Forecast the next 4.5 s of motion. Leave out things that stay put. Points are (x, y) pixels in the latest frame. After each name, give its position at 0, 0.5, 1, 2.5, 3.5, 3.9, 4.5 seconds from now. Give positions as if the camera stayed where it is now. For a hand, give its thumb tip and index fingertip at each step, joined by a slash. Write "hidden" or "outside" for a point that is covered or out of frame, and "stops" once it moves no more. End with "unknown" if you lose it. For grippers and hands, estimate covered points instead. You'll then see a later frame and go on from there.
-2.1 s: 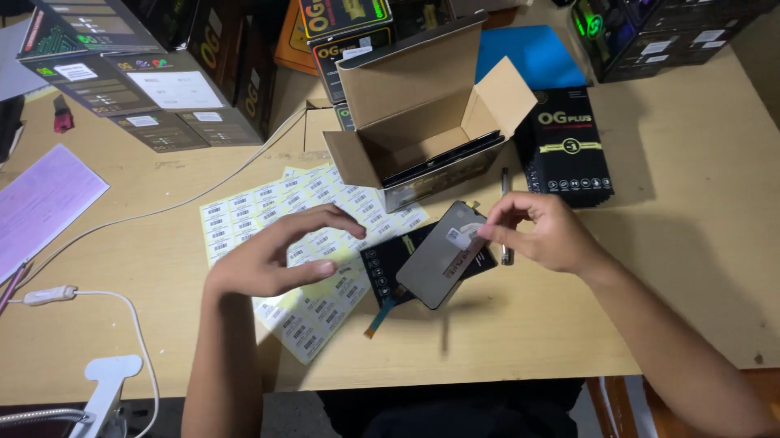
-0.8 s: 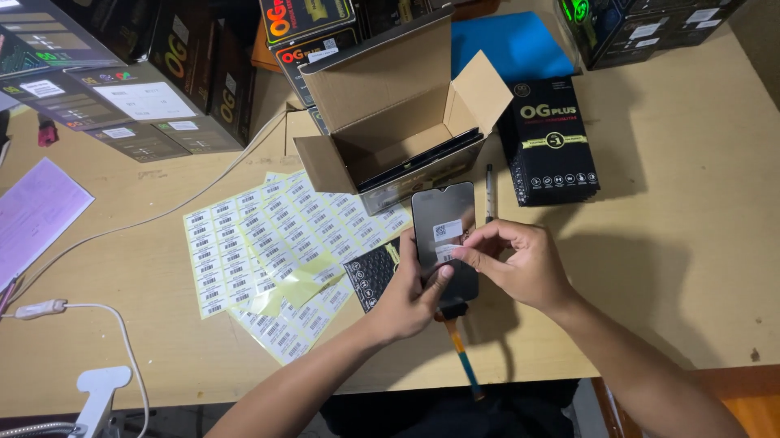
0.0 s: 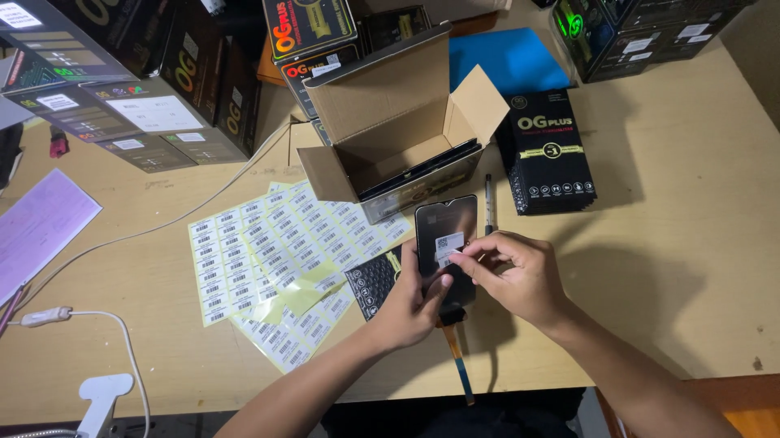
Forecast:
phone screen with grey back and flex cable: (447, 253) (442, 259) (412, 252) (402, 271) (422, 260) (427, 260) (431, 263)
black and clear pen: (489, 212) (489, 212) (489, 212) (627, 220) (530, 237) (535, 269) (513, 258)
pen cap: hidden hidden hidden (548, 212) (285, 184) stops
small white barcode sticker: (448, 257) (444, 264) (420, 249) (407, 266) (422, 261) (428, 256) (435, 263)
left hand: (450, 276)/(441, 230) (455, 280)/(440, 246) (401, 236)/(410, 222) (309, 227)/(301, 262) (437, 283)/(395, 247) (431, 259)/(412, 246) (469, 267)/(453, 254)
right hand: (459, 258)/(464, 253) (461, 254)/(458, 251) (482, 227)/(506, 230) (602, 219)/(608, 212) (470, 250)/(478, 243) (462, 269)/(482, 265) (451, 245)/(470, 261)

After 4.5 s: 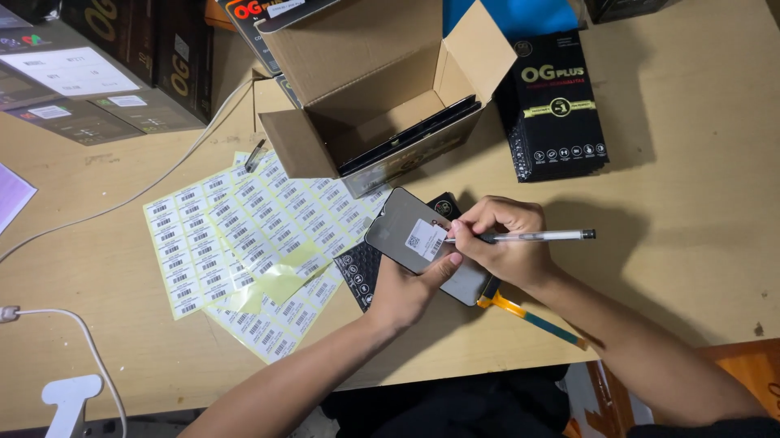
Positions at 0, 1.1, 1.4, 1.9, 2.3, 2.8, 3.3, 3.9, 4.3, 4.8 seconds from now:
phone screen with grey back and flex cable: (429, 246) (423, 246) (421, 246) (422, 245) (421, 246) (426, 248) (450, 248) (531, 183) (555, 140) hidden
black OG Plus bubble sleeve: (363, 268) (363, 268) (363, 268) (363, 268) (363, 268) (363, 268) (363, 268) (417, 251) (407, 249) (408, 228)
black and clear pen: (522, 236) (514, 242) (514, 245) (512, 246) (513, 246) (526, 242) (433, 272) (331, 306) stops
small white barcode sticker: (434, 246) (429, 247) (427, 247) (428, 245) (428, 245) (432, 248) (453, 249) (538, 181) (562, 143) hidden
left hand: (472, 247)/(451, 231) (466, 244)/(449, 228) (467, 242)/(450, 227) (465, 244)/(448, 232) (466, 243)/(450, 236) (469, 242)/(446, 231) (472, 268)/(449, 240) (462, 298)/(413, 202) (441, 267)/(409, 205) (441, 257)/(412, 176)
right hand: (451, 223)/(473, 239) (451, 218)/(471, 239) (452, 218)/(472, 240) (451, 216)/(471, 238) (454, 217)/(475, 238) (460, 216)/(479, 240) (509, 218)/(502, 178) (578, 155)/(588, 114) (607, 139)/(643, 106) (459, 235)/(454, 211)

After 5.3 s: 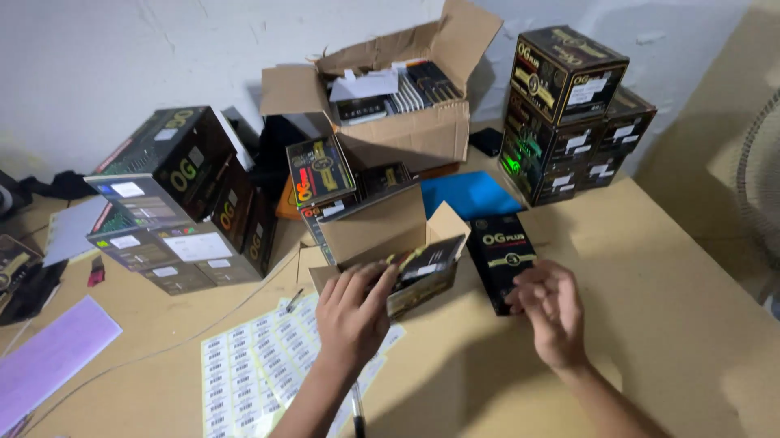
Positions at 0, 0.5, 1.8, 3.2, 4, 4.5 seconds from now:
black OG Plus bubble sleeve: (507, 255) (507, 255) (539, 237) (422, 349) (378, 373) (378, 373)
black phone screen: hidden hidden hidden (487, 304) (419, 313) (432, 320)
clear printed protective film: hidden hidden hidden (487, 304) (419, 313) (423, 325)
left hand: (374, 286)/(395, 267) (336, 323)/(317, 340) (281, 325)/(290, 328) (456, 383)/(427, 316) (375, 319)/(391, 310) (405, 351)/(406, 343)
right hand: (527, 293)/(534, 266) (560, 272)/(562, 261) (574, 251)/(569, 255) (518, 287)/(505, 294) (475, 325)/(467, 325) (457, 353)/(455, 350)

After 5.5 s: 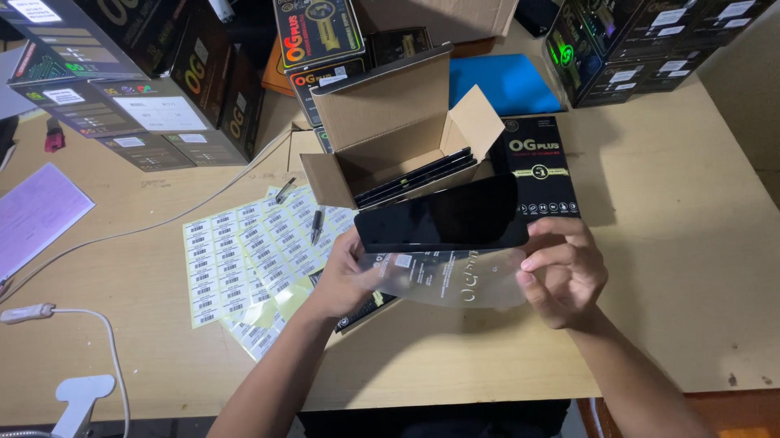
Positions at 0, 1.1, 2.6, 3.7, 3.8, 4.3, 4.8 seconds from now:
black phone screen: (441, 217) (432, 215) (427, 214) (427, 210) (426, 210) (429, 211) (432, 213)
clear printed protective film: (448, 275) (443, 271) (438, 263) stops
right hand: (524, 271)/(530, 270) (515, 265)/(517, 267) (505, 257)/(508, 259) (503, 253)/(506, 255) (504, 252)/(505, 255) (505, 254)/(509, 258) (507, 262)/(513, 265)

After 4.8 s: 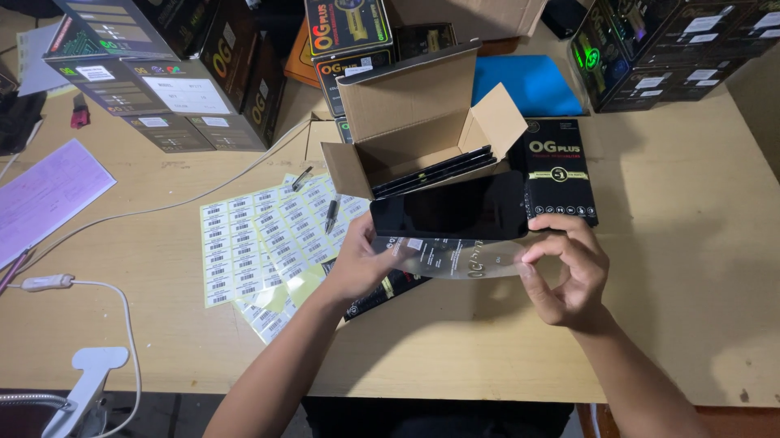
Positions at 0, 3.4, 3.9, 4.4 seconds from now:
clear printed protective film: (453, 257) (418, 252) stops
left hand: (410, 243)/(417, 218) (413, 237)/(409, 232) (408, 236)/(404, 231) (412, 232)/(402, 231)

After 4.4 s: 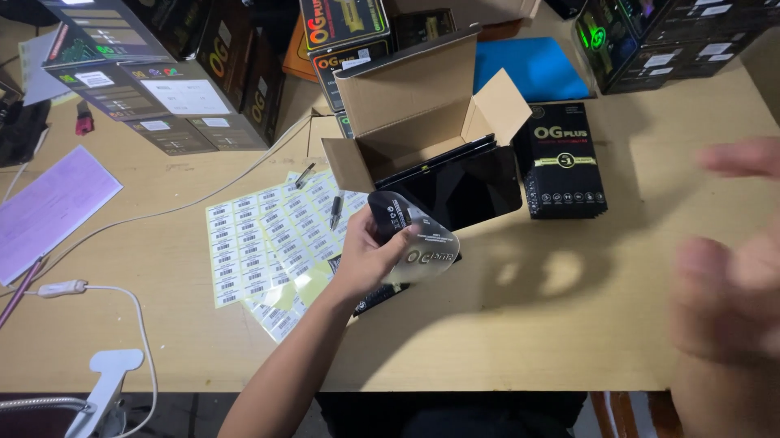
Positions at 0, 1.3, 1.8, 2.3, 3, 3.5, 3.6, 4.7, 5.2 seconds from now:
black phone screen: (451, 195) (450, 194) (451, 199) (450, 194) (457, 210) (455, 201) (454, 206) (477, 259) (477, 230)
clear printed protective film: (422, 243) (440, 241) (444, 245) (454, 236) (451, 273) (462, 252) (463, 238) (479, 246) (480, 227)
left hand: (418, 227)/(408, 226) (434, 228)/(427, 218) (433, 231)/(425, 215) (427, 230)/(422, 215) (413, 249)/(417, 216) (421, 245)/(427, 211) (427, 240)/(435, 205) (427, 234)/(428, 259) (421, 221)/(419, 251)
right hand: (648, 218)/(689, 147) (461, 296)/(485, 290) (455, 294)/(457, 289) (521, 267)/(524, 265) (533, 283)/(541, 280) (545, 262)/(551, 266) (550, 251)/(555, 257) (568, 230)/(559, 233) (577, 207)/(572, 213)

